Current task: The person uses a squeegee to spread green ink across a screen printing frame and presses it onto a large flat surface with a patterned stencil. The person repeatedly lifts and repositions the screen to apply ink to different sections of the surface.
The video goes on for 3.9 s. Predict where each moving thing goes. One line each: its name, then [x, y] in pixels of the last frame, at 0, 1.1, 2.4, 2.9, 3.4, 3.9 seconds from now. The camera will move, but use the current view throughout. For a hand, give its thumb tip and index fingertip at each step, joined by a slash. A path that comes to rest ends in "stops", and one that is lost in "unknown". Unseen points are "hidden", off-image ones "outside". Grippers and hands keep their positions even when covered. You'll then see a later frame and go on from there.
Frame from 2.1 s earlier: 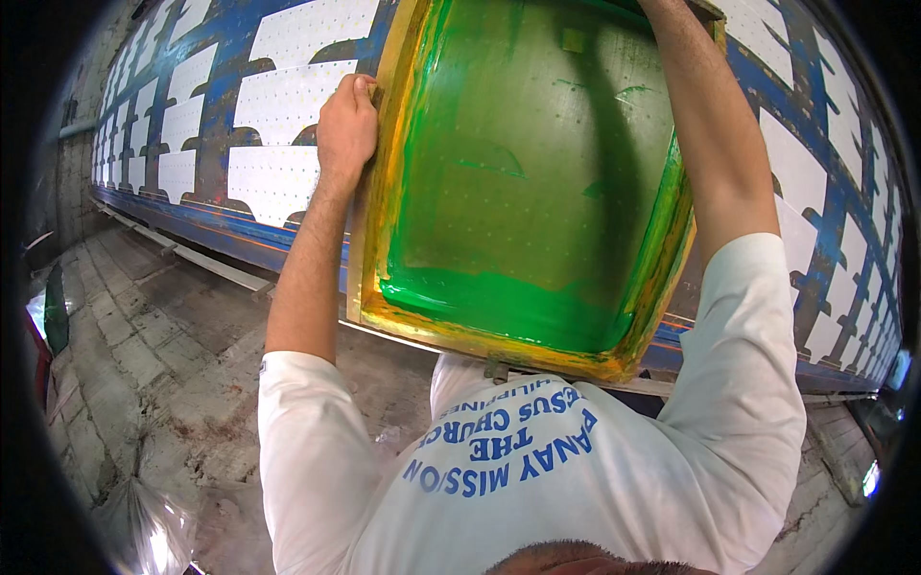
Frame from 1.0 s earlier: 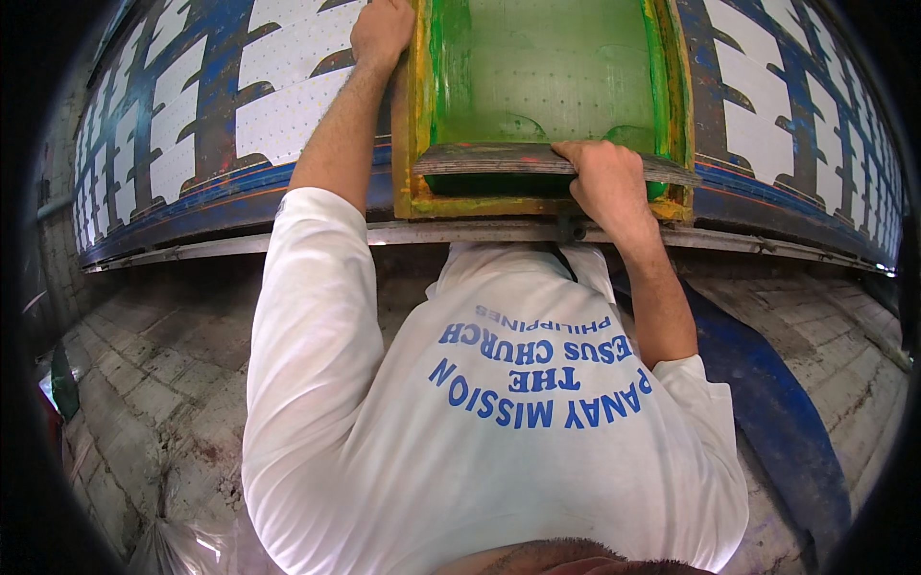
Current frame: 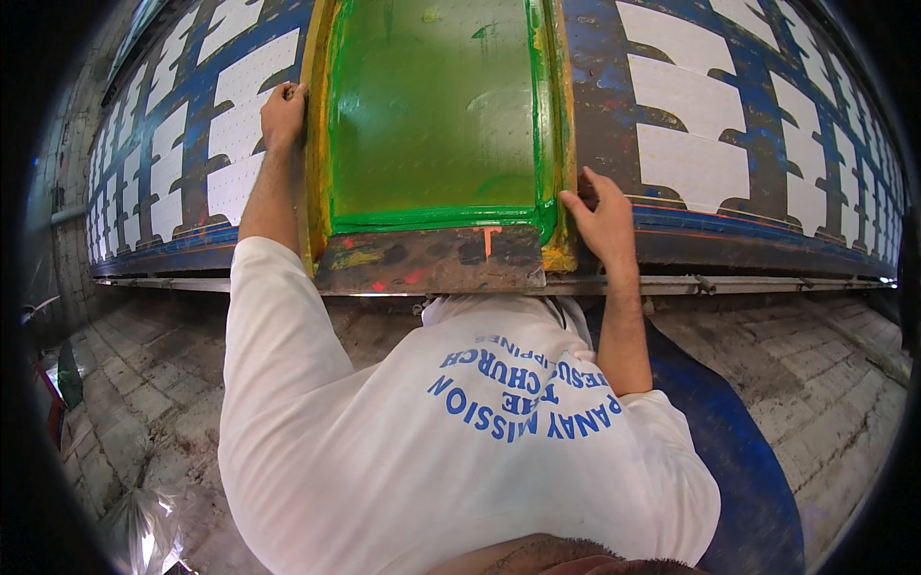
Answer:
wooden screen printing frame with green mesh: [436, 115] [551, 98] [665, 142] [675, 127] [668, 124] [665, 124]
paint-stained wooden squeegee: [432, 260] [554, 256] [661, 264] [677, 230] [681, 51] outside
left hand: [302, 85]/[293, 86] [373, 44]/[357, 46] [564, 47]/[538, 46] [564, 45]/[553, 46] [554, 49]/[547, 52] [547, 54]/[539, 60]
right hand: [565, 193]/[586, 172] [679, 185]/[687, 158] [701, 294]/[699, 262] [703, 250]/[699, 220] [681, 58]/[674, 49] outside

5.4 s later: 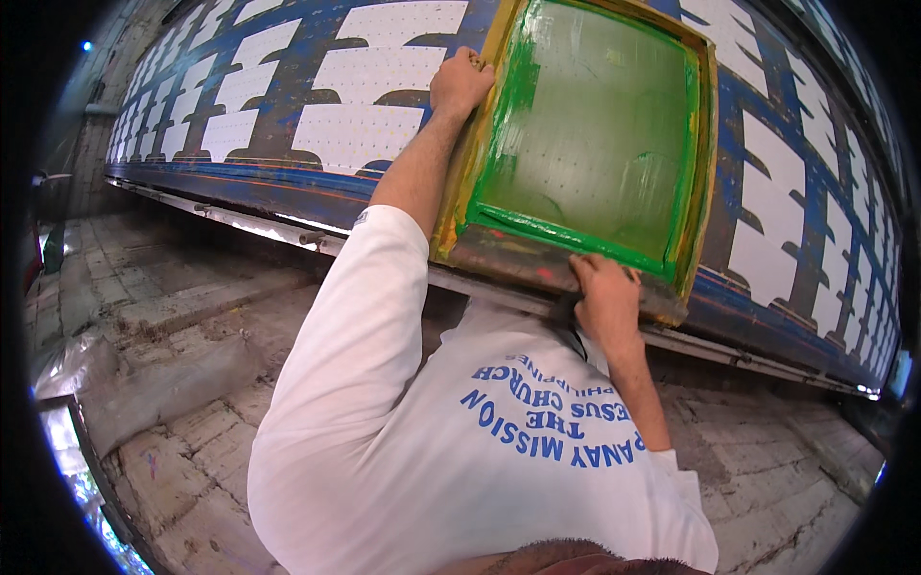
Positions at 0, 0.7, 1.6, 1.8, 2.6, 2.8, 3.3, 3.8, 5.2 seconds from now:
wooden screen printing frame with green mesh: [587, 141] [597, 135] [719, 182] [745, 205] [763, 230] [729, 221] [740, 219] stops
paint-stained wooden squeegee: [564, 273] [563, 281] [695, 310] [725, 322] [739, 334] [736, 335] [736, 322] [755, 201] [746, 99]
left hand: [489, 68]/[471, 57] [469, 63]/[450, 54] [600, 61]/[582, 56] [659, 91]/[639, 82] [687, 116]/[662, 105] [690, 117]/[666, 108] [692, 115]/[670, 110] [694, 120]/[677, 121] [689, 130]/[672, 134]
right hand: [583, 288]/[576, 260] [674, 260]/[687, 237] [769, 281]/[775, 266] [784, 299]/[789, 282] [793, 312]/[801, 301] [756, 354]/[759, 337] [750, 338]/[752, 313] [766, 212]/[765, 203] [765, 97]/[757, 89]

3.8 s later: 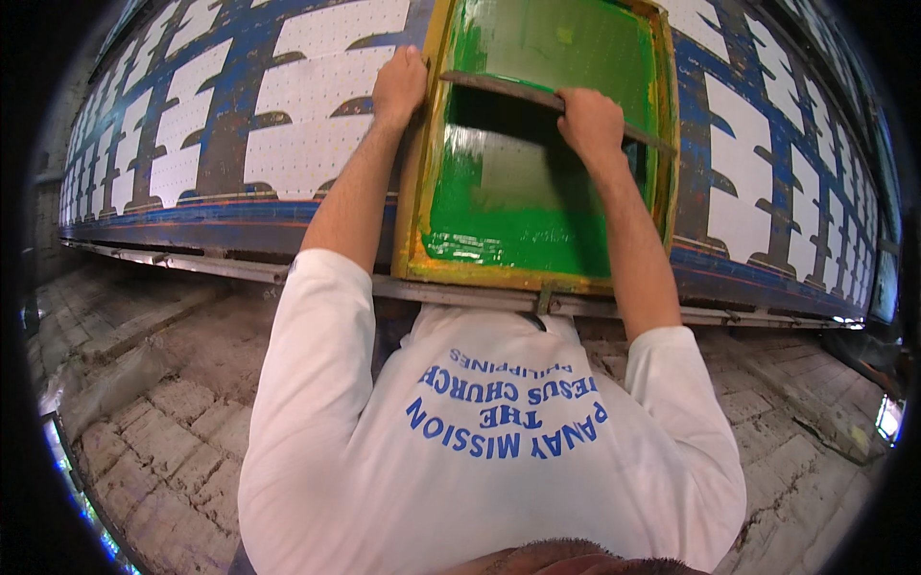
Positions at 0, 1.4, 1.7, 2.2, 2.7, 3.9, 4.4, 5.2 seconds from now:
paint-stained wooden squeegee: [555, 106] [543, 1] [536, 36] [540, 219] [546, 208] [560, 50] [545, 199] [526, 279]
left hand: [413, 48]/[412, 57] [402, 60]/[398, 73] [397, 55]/[403, 66] [406, 45]/[410, 57] [407, 50]/[409, 58] [396, 57]/[399, 66] [406, 47]/[403, 53] [413, 52]/[393, 52]
right hand: [566, 112]/[564, 102] outside [556, 30]/[545, 28] [555, 224]/[538, 209] [558, 209]/[552, 202] [567, 45]/[570, 41] [556, 208]/[555, 199] [538, 299]/[532, 267]

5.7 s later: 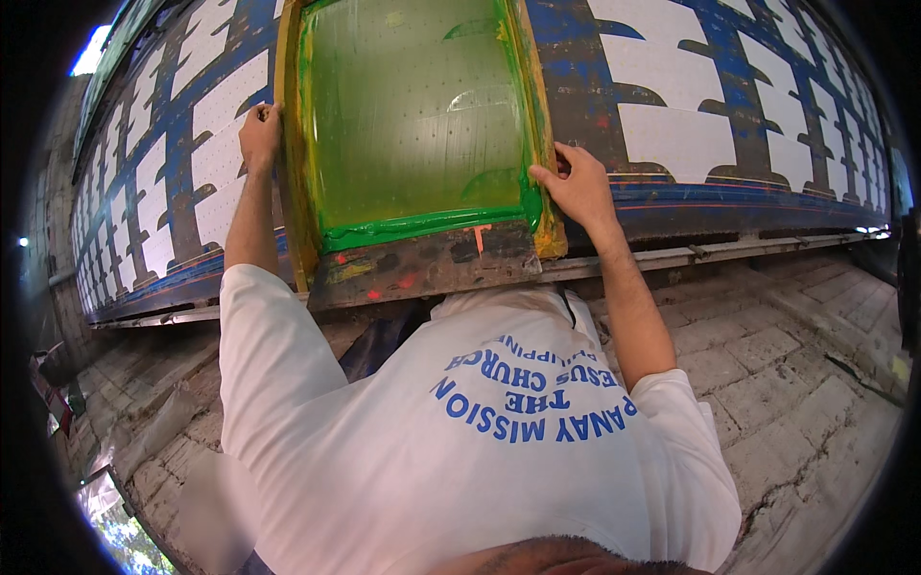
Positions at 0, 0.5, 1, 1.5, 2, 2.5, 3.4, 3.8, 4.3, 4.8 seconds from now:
wooden screen printing frame with green mesh: [414, 122] [419, 106] [607, 86] [660, 103] [638, 116] [647, 112] [651, 101] [644, 98] [649, 113] [647, 108]
paint-stained wooden squeegee: [424, 266] [418, 274] [625, 238] [679, 239] [694, 237] [688, 224] [657, 69] outside outside [681, 156]
left hand: [277, 103]/[267, 107] [268, 110]/[259, 114] [438, 32]/[413, 31] [520, 43]/[494, 38] [531, 43]/[501, 39] [538, 40]/[511, 37] [526, 41]/[519, 43] [525, 44]/[515, 51] [523, 43]/[512, 50] [524, 33]/[509, 42]
right hand: [535, 168]/[552, 150] [542, 176]/[557, 144] [713, 162]/[717, 140] [740, 177]/[742, 157] [698, 266]/[692, 228] [707, 230]/[689, 209] [669, 75]/[660, 66] outside outside [695, 157]/[683, 146]

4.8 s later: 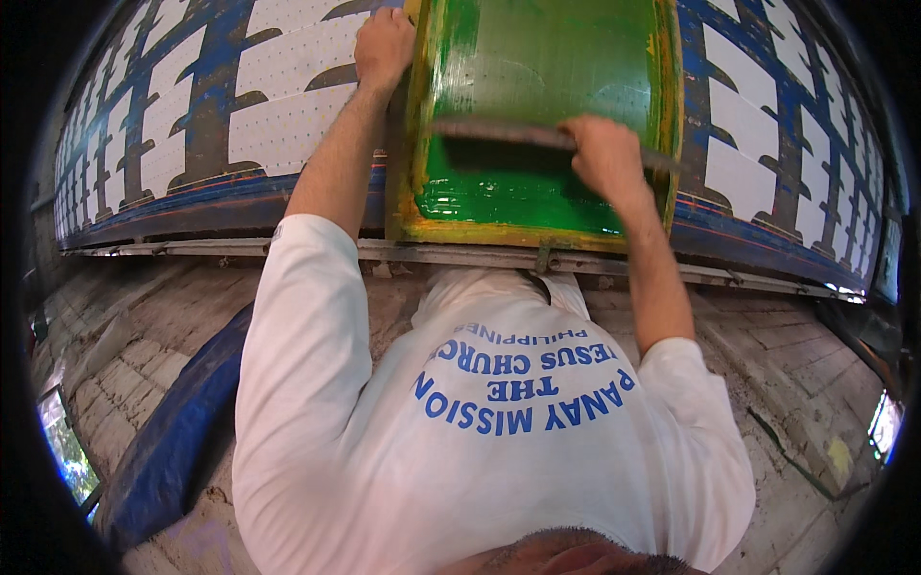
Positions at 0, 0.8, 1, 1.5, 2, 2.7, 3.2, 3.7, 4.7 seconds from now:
wooden screen printing frame with green mesh: [544, 89] [535, 92] [529, 91] [551, 82] [578, 77] [734, 145] [703, 136] [715, 145] [724, 143]
paint-stained wooden squeegee: [554, 144] [546, 239] [552, 242] [549, 238] [588, 244] [734, 263] [735, 262] [731, 248] [731, 75]
left hand: [398, 9]/[393, 18] [401, 12]/[379, 11] [394, 14]/[375, 13] [384, 18]/[366, 20] [387, 6]/[369, 9] [650, 52]/[623, 37] [651, 56]/[623, 41] [661, 58]/[632, 40] [658, 52]/[639, 57]
right hand: [581, 147]/[568, 134] [550, 264]/[544, 225] [611, 233]/[616, 206] [644, 185]/[658, 169] [679, 194]/[694, 168] [769, 227]/[776, 209] [754, 269]/[760, 245] [740, 260]/[738, 239] [744, 82]/[740, 74]

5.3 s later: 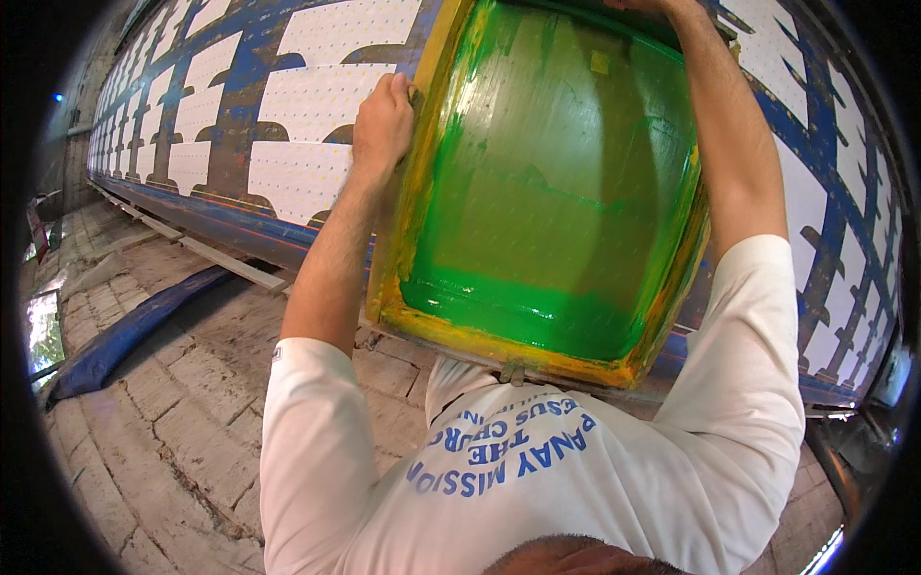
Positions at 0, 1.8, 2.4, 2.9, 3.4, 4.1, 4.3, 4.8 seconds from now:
wooden screen printing frame with green mesh: [554, 180] [568, 187] [577, 177] [741, 251] [755, 271] [734, 259] [740, 262] [746, 267]
paint-stained wooden squeegee: [619, 9] [508, 346] [508, 347] [689, 384] [706, 386] [694, 373] [702, 366] [761, 281]
left hand: [399, 75]/[403, 86] [410, 82]/[391, 70] [397, 75]/[376, 65] [634, 109]/[603, 88] [684, 159]/[659, 131] [704, 154]/[672, 129] [706, 154]/[676, 130] [705, 155]/[682, 148]
right hand: outside [659, 329]/[682, 308] [648, 338]/[667, 313] [768, 352]/[780, 333] [768, 361]/[780, 342] [712, 415]/[721, 394] [721, 398]/[727, 379] [766, 288]/[768, 272]

